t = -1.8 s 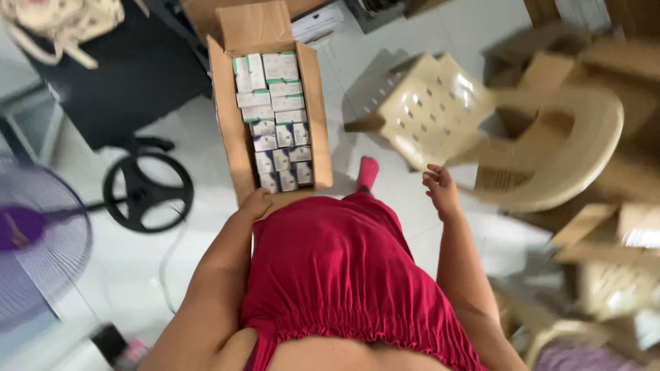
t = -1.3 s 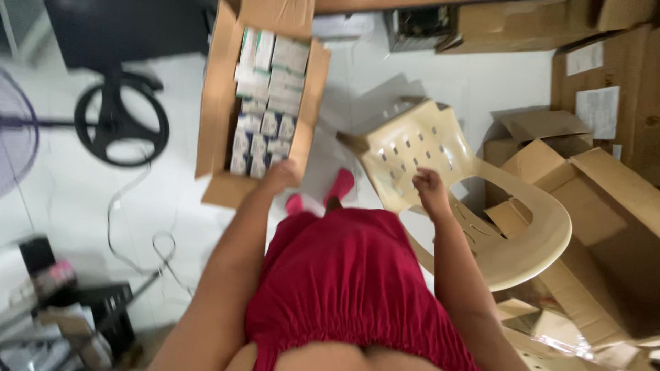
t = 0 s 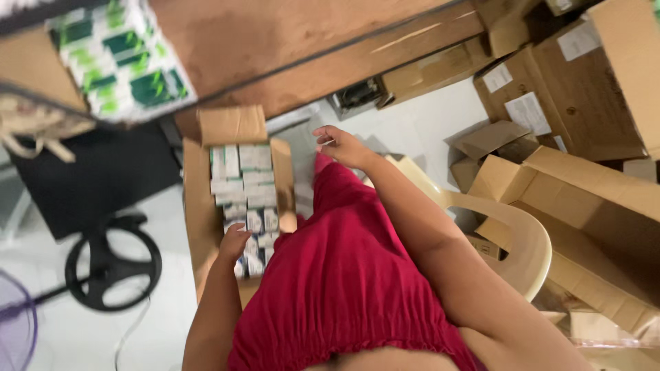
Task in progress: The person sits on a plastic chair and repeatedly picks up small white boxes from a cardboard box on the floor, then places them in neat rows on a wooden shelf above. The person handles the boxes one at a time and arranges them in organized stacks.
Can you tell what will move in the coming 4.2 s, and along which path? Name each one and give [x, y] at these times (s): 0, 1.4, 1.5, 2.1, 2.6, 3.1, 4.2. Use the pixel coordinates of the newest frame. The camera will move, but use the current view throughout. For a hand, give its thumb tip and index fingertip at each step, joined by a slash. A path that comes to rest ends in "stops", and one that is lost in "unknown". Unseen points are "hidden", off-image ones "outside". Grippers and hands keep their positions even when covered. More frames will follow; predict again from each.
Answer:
beige plastic chair: [480, 232] [482, 232] [474, 233] [433, 245] [436, 253] [425, 261] hidden
left hand: [255, 227]/[247, 219] [364, 164]/[371, 153] [369, 175]/[377, 165] [345, 157]/[351, 147] [361, 151]/[368, 142] [368, 143]/[372, 132] [265, 187]/[252, 163]
right hand: [324, 150]/[319, 135] [530, 229]/[546, 233] [528, 248]/[561, 252] [484, 291]/[510, 295] [481, 266]/[506, 264] [459, 269]/[472, 262] [283, 217]/[257, 199]

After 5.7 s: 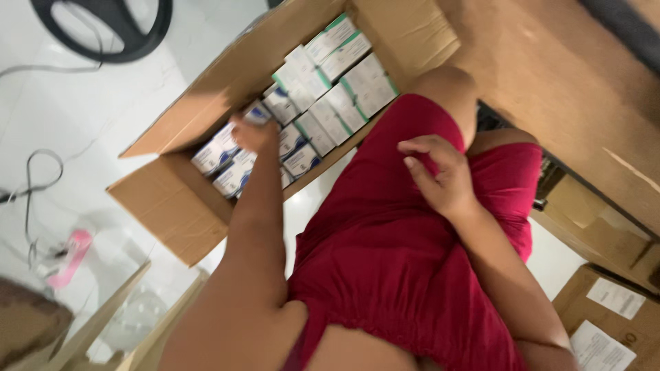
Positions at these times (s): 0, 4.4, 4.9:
left hand: [273, 121]/[239, 115] [367, 140]/[365, 122] [369, 146]/[369, 130]
right hand: [410, 158]/[406, 145] outside unknown

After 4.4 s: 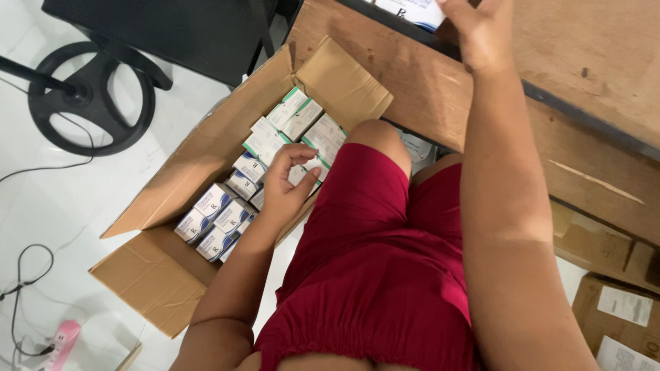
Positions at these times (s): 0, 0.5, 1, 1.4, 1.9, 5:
white and blue medicine box: [410, 10] outside outside outside outside hidden
left hand: [318, 169]/[312, 155] [321, 174]/[318, 161] [307, 169]/[304, 158] [302, 167]/[299, 157] [305, 166]/[302, 155] [250, 183]/[183, 178]

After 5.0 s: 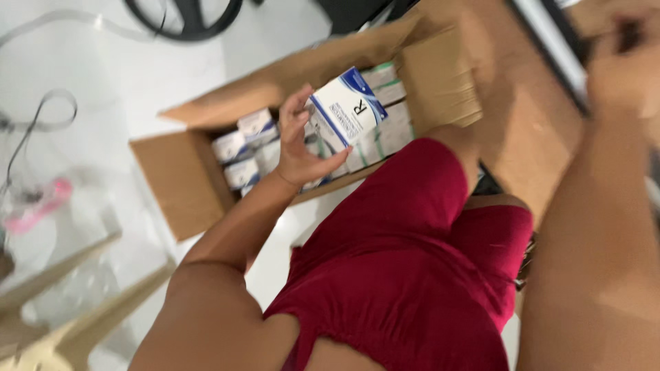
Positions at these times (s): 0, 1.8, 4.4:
white and blue medicine box: [346, 107] outside hidden
white and blue medicine box: hidden [266, 121] [353, 142]
left hand: [346, 147]/[305, 115] [281, 129]/[277, 119] [336, 168]/[355, 130]
right hand: [612, 36]/[627, 26] outside [462, 156]/[500, 104]

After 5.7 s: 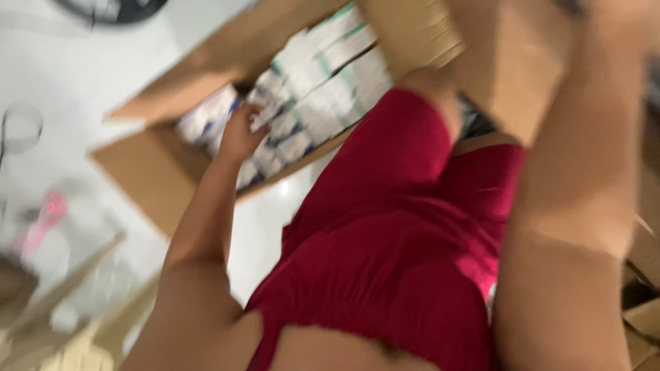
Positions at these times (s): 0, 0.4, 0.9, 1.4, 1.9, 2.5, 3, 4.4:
white and blue medicine box: hidden [248, 168] [248, 173] [253, 161] [336, 103] outside outside outside
left hand: [269, 129]/[262, 109] [252, 184]/[231, 159] [258, 180]/[231, 161] [255, 166]/[252, 145] [313, 79]/[332, 66] [314, 89]/[319, 66] [313, 84]/[316, 67] [324, 100]/[308, 74]

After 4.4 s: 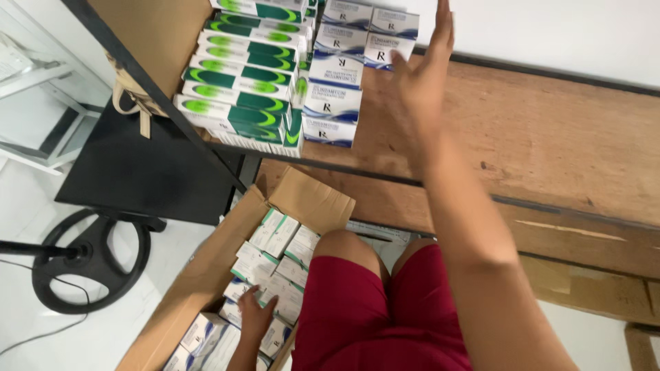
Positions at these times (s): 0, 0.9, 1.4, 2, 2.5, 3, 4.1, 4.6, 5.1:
white and blue medicine box: hidden [256, 352] [259, 324] [251, 301] [305, 209] [371, 97] hidden hidden hidden
white and blue medicine box: hidden hidden hidden hidden [242, 318] [250, 293] [390, 104] [364, 138] hidden
left hand: [276, 296]/[256, 283] [260, 356]/[237, 346] [250, 352]/[218, 309] [287, 325]/[262, 320] [249, 320]/[220, 325] [256, 301]/[218, 290] [259, 293]/[248, 278] [231, 306]/[226, 299] [242, 329]/[219, 332]
right hand: [400, 54]/[440, 7] [265, 296]/[259, 282] [264, 344]/[237, 303] [253, 324]/[252, 278] unknown

